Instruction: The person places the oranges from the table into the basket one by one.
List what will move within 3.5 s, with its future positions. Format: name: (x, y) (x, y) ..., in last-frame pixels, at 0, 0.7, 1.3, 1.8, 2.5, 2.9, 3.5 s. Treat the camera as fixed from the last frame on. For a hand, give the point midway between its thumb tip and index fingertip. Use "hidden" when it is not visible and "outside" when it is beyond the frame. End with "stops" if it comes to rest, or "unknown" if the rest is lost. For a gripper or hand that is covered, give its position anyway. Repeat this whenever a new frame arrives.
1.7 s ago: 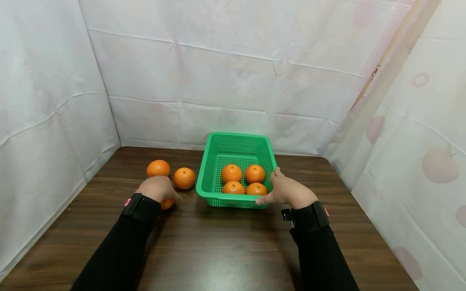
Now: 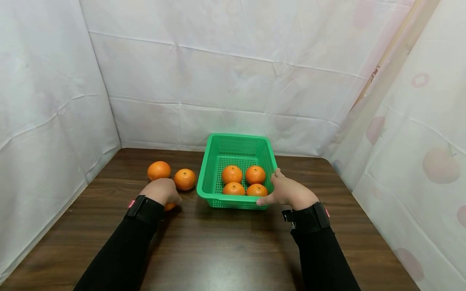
orange: (165, 200) (162, 194) hidden hidden (181, 172) (188, 168) (205, 167)
left hand: (173, 203) (170, 198) (170, 194) (173, 189) (185, 173) (196, 167) (208, 168)

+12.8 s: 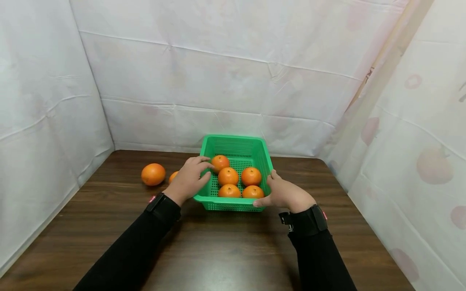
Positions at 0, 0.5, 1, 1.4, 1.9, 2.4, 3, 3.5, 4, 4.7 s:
left hand: (211, 171) (210, 171) (209, 171) (204, 168) (187, 162) (162, 161) (151, 168) (152, 170) (147, 166) (153, 171)

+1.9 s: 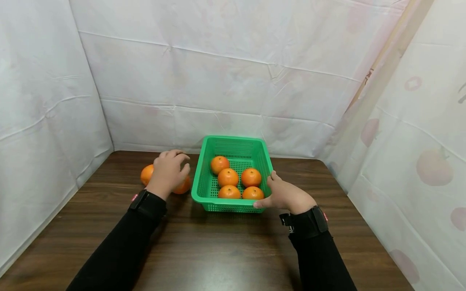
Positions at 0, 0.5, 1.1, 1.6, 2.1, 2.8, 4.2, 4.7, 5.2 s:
orange: (152, 175) hidden hidden hidden hidden (152, 173) (166, 157) (176, 153) (179, 153)
left hand: (186, 162) (162, 162) (151, 169) (152, 170) (146, 167) (153, 172) (166, 155) (178, 151) (180, 151)

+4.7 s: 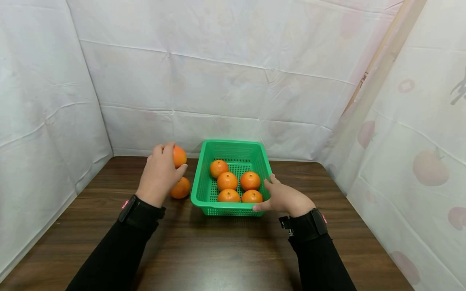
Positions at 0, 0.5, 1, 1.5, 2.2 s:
orange: (175, 157) (178, 157) (179, 157) (188, 161) (202, 169)
left hand: (177, 155) (180, 155) (179, 155) (189, 159) (204, 167)

